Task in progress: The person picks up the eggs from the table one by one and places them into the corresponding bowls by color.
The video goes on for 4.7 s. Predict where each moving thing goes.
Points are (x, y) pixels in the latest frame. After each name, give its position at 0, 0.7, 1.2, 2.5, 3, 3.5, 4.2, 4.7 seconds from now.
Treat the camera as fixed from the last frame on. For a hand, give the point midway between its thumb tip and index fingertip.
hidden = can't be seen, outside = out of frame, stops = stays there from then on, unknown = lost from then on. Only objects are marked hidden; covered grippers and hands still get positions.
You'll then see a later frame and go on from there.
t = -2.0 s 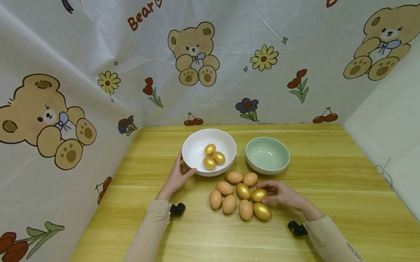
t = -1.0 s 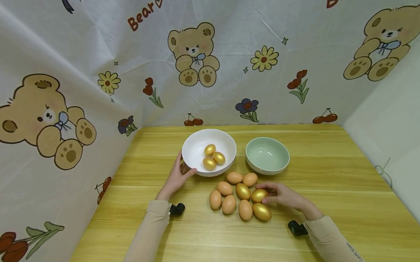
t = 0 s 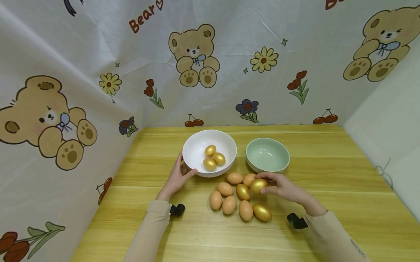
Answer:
golden egg: (259, 186) (238, 152) (216, 146) (214, 148) (214, 153) stops
right hand: (261, 185) (240, 151) (218, 145) (216, 147) (217, 153) (217, 155) (215, 146) (209, 142)

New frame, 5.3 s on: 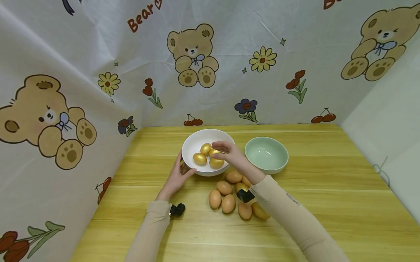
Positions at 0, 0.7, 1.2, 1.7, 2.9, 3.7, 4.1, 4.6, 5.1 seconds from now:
golden egg: (260, 211) (260, 211) (260, 211) (260, 211) (261, 209) (258, 198) (251, 181) (236, 155) (221, 148)
right hand: (215, 150) (236, 174) (246, 194) (255, 202) (261, 211) (259, 198) (250, 182) (235, 156) (221, 149)

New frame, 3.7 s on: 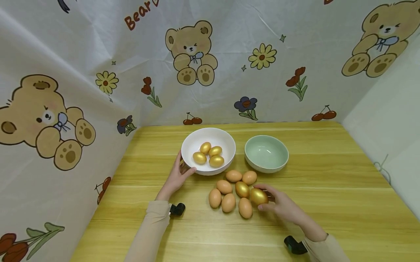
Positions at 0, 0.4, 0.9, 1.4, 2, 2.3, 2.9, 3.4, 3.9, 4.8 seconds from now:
golden egg: (258, 196) (251, 180) (235, 153) (220, 147) (213, 148) (211, 149) (210, 151) stops
right hand: (258, 197) (250, 181) (235, 155) (220, 147) (213, 149) (211, 150) stops

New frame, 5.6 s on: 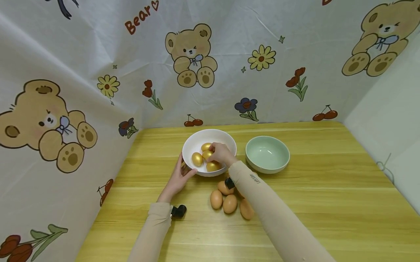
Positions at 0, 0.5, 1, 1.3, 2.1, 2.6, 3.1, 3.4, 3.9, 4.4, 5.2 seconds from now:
right hand: (211, 156) (211, 157) (211, 155) (213, 151) (215, 145) (219, 153) (232, 173) (240, 182) (244, 189) stops

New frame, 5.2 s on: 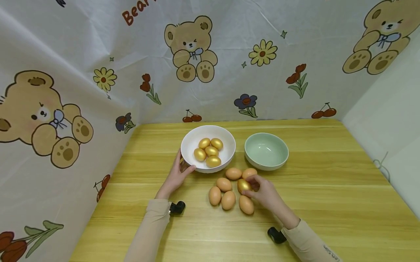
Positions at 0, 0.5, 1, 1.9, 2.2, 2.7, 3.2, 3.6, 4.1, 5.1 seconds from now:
golden egg: (244, 186) (244, 186) (244, 185) (247, 169) (246, 155) (229, 143) (219, 146) (218, 150) (216, 152) (218, 157)
right hand: (247, 187) (247, 187) (248, 185) (251, 169) (250, 155) (233, 143) (222, 146) (221, 149) (220, 153) (221, 157)

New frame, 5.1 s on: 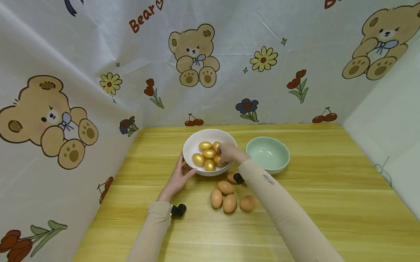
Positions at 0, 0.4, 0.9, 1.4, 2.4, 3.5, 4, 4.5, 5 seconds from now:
left hand: (191, 159) (191, 159) (191, 159) (191, 160) (191, 159) (189, 165) (194, 178) (209, 192) (222, 197)
right hand: (222, 160) (220, 154) (226, 152) (240, 161) (287, 162) (286, 155) (286, 156) unknown

